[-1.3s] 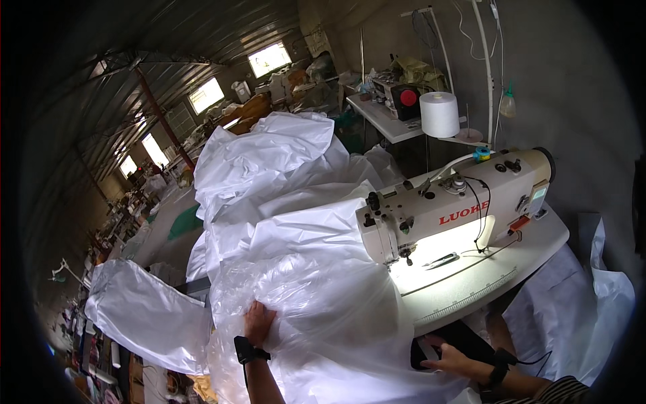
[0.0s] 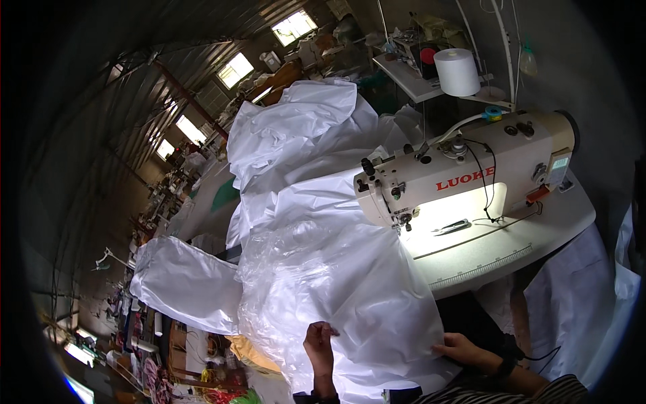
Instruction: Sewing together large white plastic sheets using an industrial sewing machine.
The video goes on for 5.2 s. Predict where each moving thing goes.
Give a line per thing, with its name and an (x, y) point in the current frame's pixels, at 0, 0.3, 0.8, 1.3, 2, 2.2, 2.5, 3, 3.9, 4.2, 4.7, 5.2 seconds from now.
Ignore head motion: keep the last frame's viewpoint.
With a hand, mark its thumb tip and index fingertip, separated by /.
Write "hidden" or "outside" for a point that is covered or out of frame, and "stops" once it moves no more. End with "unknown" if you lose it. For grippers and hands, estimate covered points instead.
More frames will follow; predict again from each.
large white plastic sheet with clear film layer: (328, 268) (325, 270) (325, 265) (329, 260) (324, 255) (325, 254) (327, 246) (326, 245) (327, 251) stops
left hand: (329, 326)/(329, 327) (313, 329)/(306, 328) (376, 348)/(372, 349) (359, 345)/(352, 333) (395, 341)/(392, 325) (367, 303)/(355, 284) (366, 270)/(354, 254) (361, 293)/(361, 275) (457, 350)/(455, 344) (379, 391)/(372, 393) (312, 349)/(313, 341) (312, 368)/(311, 361)
right hand: (433, 349)/(429, 346) (439, 337)/(438, 331) (410, 334)/(403, 329) (432, 348)/(429, 354) (432, 334)/(428, 313) (422, 332)/(418, 307) (414, 294)/(411, 270) (430, 321)/(438, 295) (444, 310)/(447, 297) (455, 313)/(450, 292) (416, 317)/(413, 294) (416, 285)/(416, 264)

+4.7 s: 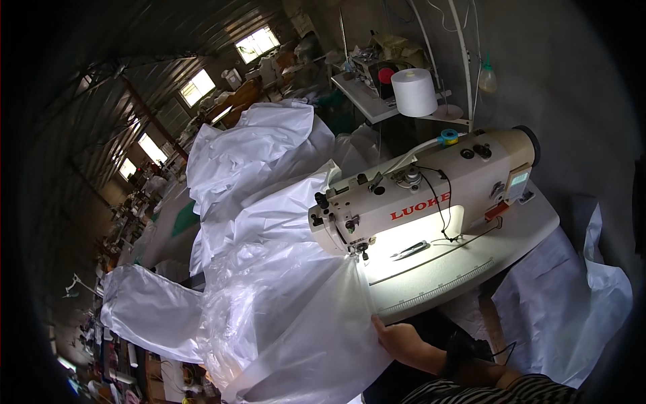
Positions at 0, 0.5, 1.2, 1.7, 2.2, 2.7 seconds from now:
left hand: (286, 374)/(285, 366) (288, 393)/(287, 385) (270, 345)/(267, 339) (294, 342)/(293, 340) (395, 376)/(391, 377) (391, 360)/(387, 355)
right hand: (383, 337)/(377, 316) (379, 307)/(378, 286) (404, 345)/(403, 341) (403, 349)/(403, 345) (409, 346)/(407, 342) (403, 347)/(402, 337)

